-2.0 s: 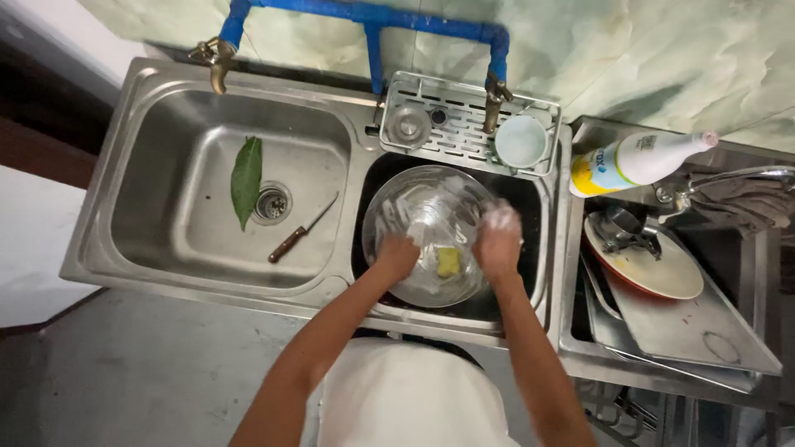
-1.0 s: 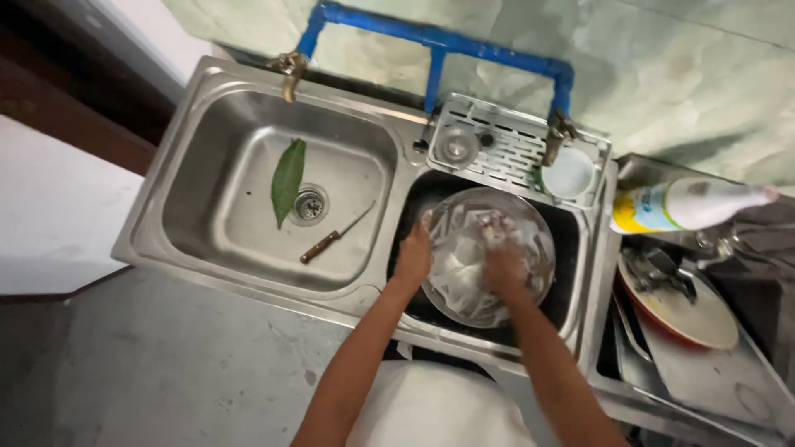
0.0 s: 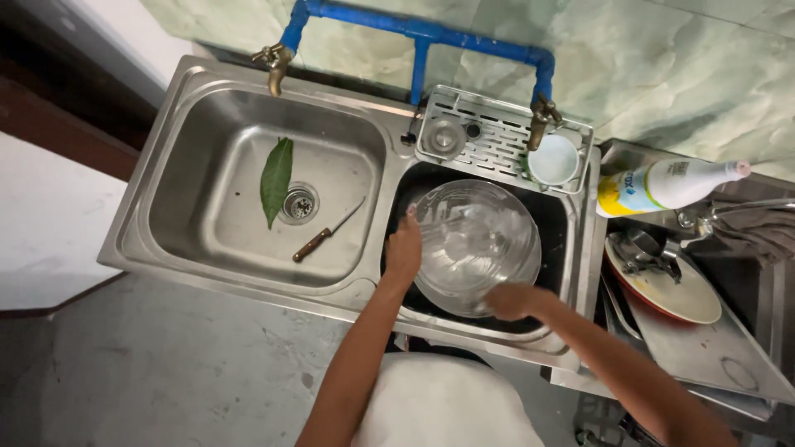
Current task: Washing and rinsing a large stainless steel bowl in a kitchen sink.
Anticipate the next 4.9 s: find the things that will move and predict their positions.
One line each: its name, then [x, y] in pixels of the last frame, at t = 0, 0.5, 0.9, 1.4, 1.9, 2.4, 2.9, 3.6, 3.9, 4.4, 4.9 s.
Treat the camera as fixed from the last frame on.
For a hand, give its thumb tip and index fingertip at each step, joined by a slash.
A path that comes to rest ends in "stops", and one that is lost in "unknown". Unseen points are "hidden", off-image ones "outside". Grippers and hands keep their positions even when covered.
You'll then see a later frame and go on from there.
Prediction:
large stainless steel bowl: [473, 247] [480, 247] [488, 256] [474, 241] [487, 241] [479, 244] [471, 237] [473, 227] [474, 230] [470, 228] [465, 227]
yellow and green sponge: [495, 282] [501, 316] [534, 274] [515, 215] [474, 218] [468, 219] [474, 227] [483, 240] [494, 238] [513, 234] [497, 211]
left hand: [411, 230]/[407, 206] [415, 226]/[414, 214] [439, 236]/[427, 242] [439, 209]/[430, 233] [442, 211]/[434, 232] [428, 203]/[418, 228] [459, 204]/[441, 233] [452, 184]/[442, 209] [450, 185]/[441, 207] [447, 185]/[438, 209] [446, 186]/[433, 210]
right hand: [496, 308]/[490, 306] [511, 317]/[498, 304] [524, 292]/[514, 274] [503, 224]/[503, 236] [483, 211]/[483, 209] [454, 220]/[464, 225] [537, 190]/[531, 209] [470, 251]/[466, 236] [520, 209]/[537, 191] [519, 228]/[524, 209] [490, 220]/[505, 186]

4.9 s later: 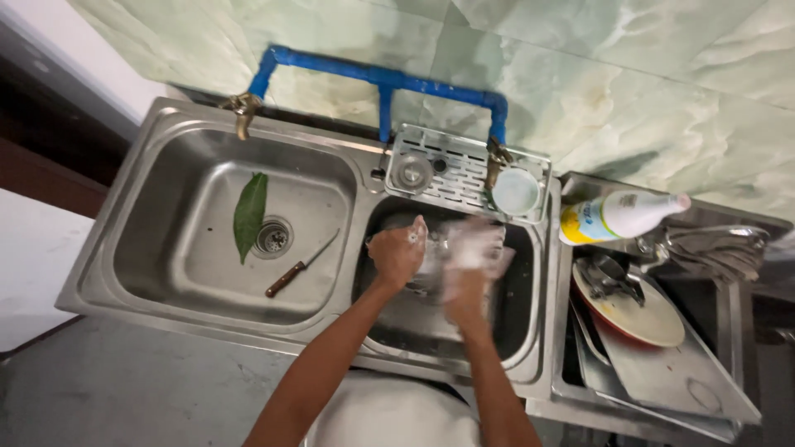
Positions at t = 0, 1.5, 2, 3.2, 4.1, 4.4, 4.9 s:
large stainless steel bowl: [440, 258] [448, 291] [434, 269] [442, 266] [458, 293] [451, 295] [443, 291]
yellow and green sponge: [470, 243] [425, 258] [445, 231] [417, 249] [432, 261] [500, 248] [476, 257]
left hand: [420, 219]/[410, 241] [405, 257]/[399, 268] [392, 227]/[384, 243] [392, 234]/[382, 250] [413, 274]/[408, 285] [413, 263]/[403, 287] [394, 261]/[388, 269]
right hand: [461, 252]/[475, 219] [402, 272]/[406, 250] [429, 240]/[428, 225] [405, 259]/[405, 236] [413, 289]/[427, 270] [465, 256]/[465, 241] [458, 266]/[452, 247]

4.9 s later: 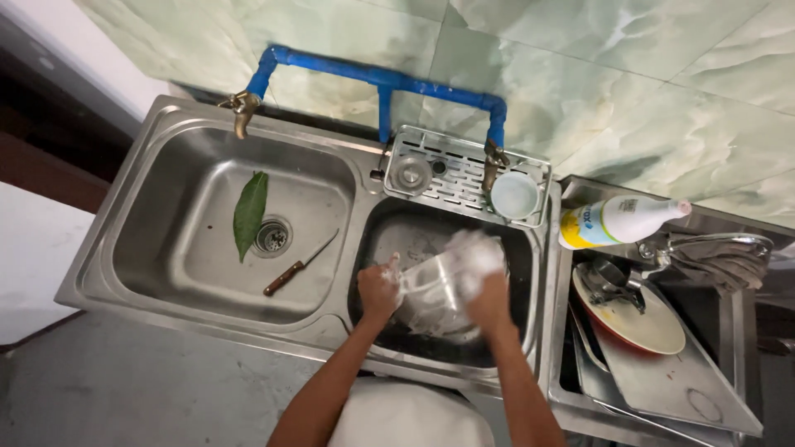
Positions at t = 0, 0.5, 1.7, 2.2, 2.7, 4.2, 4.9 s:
large stainless steel bowl: [445, 293] [452, 286] [433, 284] [458, 281] [441, 293] [431, 289] [426, 286]
yellow and green sponge: [477, 258] [430, 273] [461, 234] [433, 243] [486, 254] [497, 238] [485, 232]
left hand: [396, 263]/[390, 271] [398, 265]/[393, 275] [381, 258]/[373, 283] [412, 263]/[403, 264] [389, 258]/[389, 255] [369, 257]/[363, 279] [366, 257]/[362, 282]
right hand: [458, 268]/[453, 249] [414, 294]/[409, 267] [453, 245]/[458, 227] [418, 257]/[434, 248] [502, 243]/[497, 234] [484, 241]/[487, 234] [481, 238]/[481, 224]

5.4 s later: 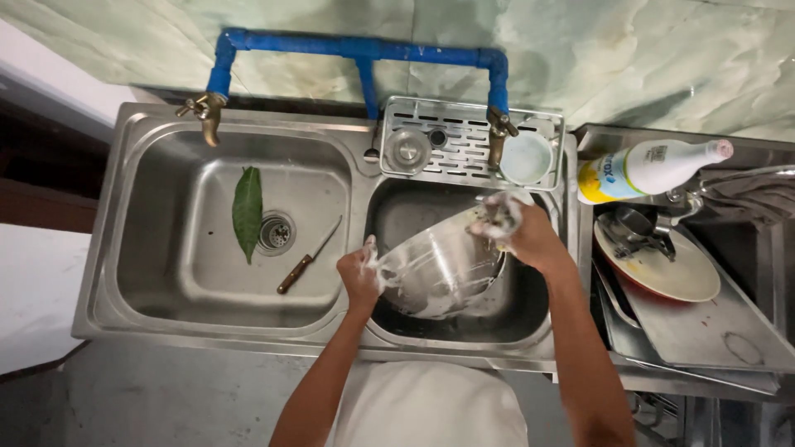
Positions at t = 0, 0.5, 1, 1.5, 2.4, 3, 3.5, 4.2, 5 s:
large stainless steel bowl: [440, 263] [443, 267] [436, 254] [441, 258] [446, 277] [442, 267] [434, 259] [447, 249] [445, 239]
yellow and green sponge: [498, 216] [497, 221] [486, 199] [487, 215] [497, 234] [501, 210] [483, 208] [434, 249] [527, 203]
left hand: [373, 242]/[367, 266] [374, 240]/[371, 264] [370, 240]/[374, 267] [375, 243]/[373, 257] [375, 244]/[375, 260] [375, 241]/[372, 266] [372, 243]/[379, 259] [378, 235]/[386, 258] [378, 224]/[372, 255]
right hand: [479, 227]/[483, 209] [471, 237]/[465, 224] [475, 198]/[474, 188] [478, 230]/[487, 214] [492, 253]/[478, 229] [492, 209]/[481, 200] [470, 206]/[462, 195] [411, 266]/[411, 239] [515, 209]/[520, 198]

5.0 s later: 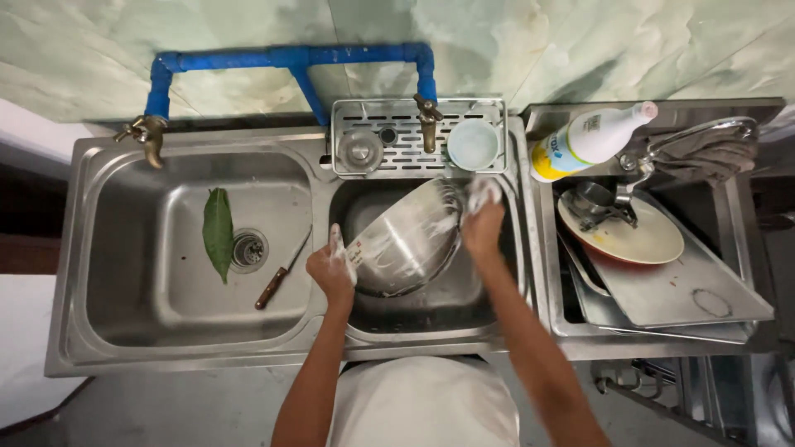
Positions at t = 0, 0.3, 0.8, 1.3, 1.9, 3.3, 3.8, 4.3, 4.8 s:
large stainless steel bowl: [405, 240] [409, 242] [410, 243] [404, 251] [407, 252] [412, 253] [411, 253] [412, 262] [412, 268]
yellow and green sponge: [481, 195] [488, 128] [477, 138] [462, 151] stops
brass tap handle: [427, 109] [427, 109] hidden hidden [409, 104] [391, 119] [408, 124] [399, 130] [399, 130]
left hand: [337, 233]/[336, 265] [338, 234]/[340, 261] [337, 234]/[344, 259] [338, 237]/[343, 263] [336, 239]/[341, 267] [339, 241]/[343, 264] [341, 245]/[341, 266] stops
right hand: [470, 202]/[475, 192] [485, 129]/[480, 114] [381, 105]/[413, 96] [381, 105]/[393, 100] [394, 76]/[398, 95] [428, 106]/[404, 104] [429, 113]/[422, 103] [408, 148]/[404, 160] [399, 158]/[398, 172]

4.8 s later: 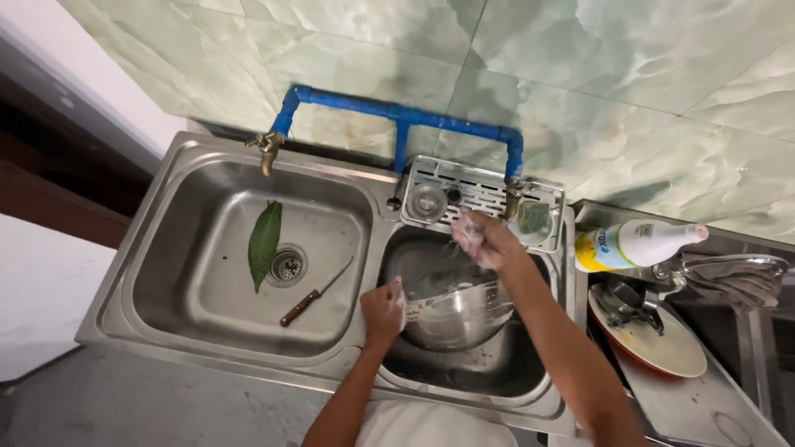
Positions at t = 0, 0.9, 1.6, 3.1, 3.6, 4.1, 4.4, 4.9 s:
large stainless steel bowl: [458, 313] [457, 307] [456, 309] [451, 306] [452, 297] [479, 286] [470, 280] [469, 280]
left hand: [398, 278]/[393, 300] [398, 280]/[392, 304] [396, 280]/[391, 302] [391, 279]/[387, 301] [426, 240]/[420, 243] [515, 225]/[501, 232] [499, 285]/[504, 264] [502, 307]/[518, 279]
right hand: [465, 208]/[461, 220] [534, 145]/[533, 147] [486, 192]/[479, 213] [524, 178]/[518, 187] [487, 255]/[496, 285] [537, 237]/[539, 263] [531, 235]/[531, 263] [530, 237]/[534, 262]

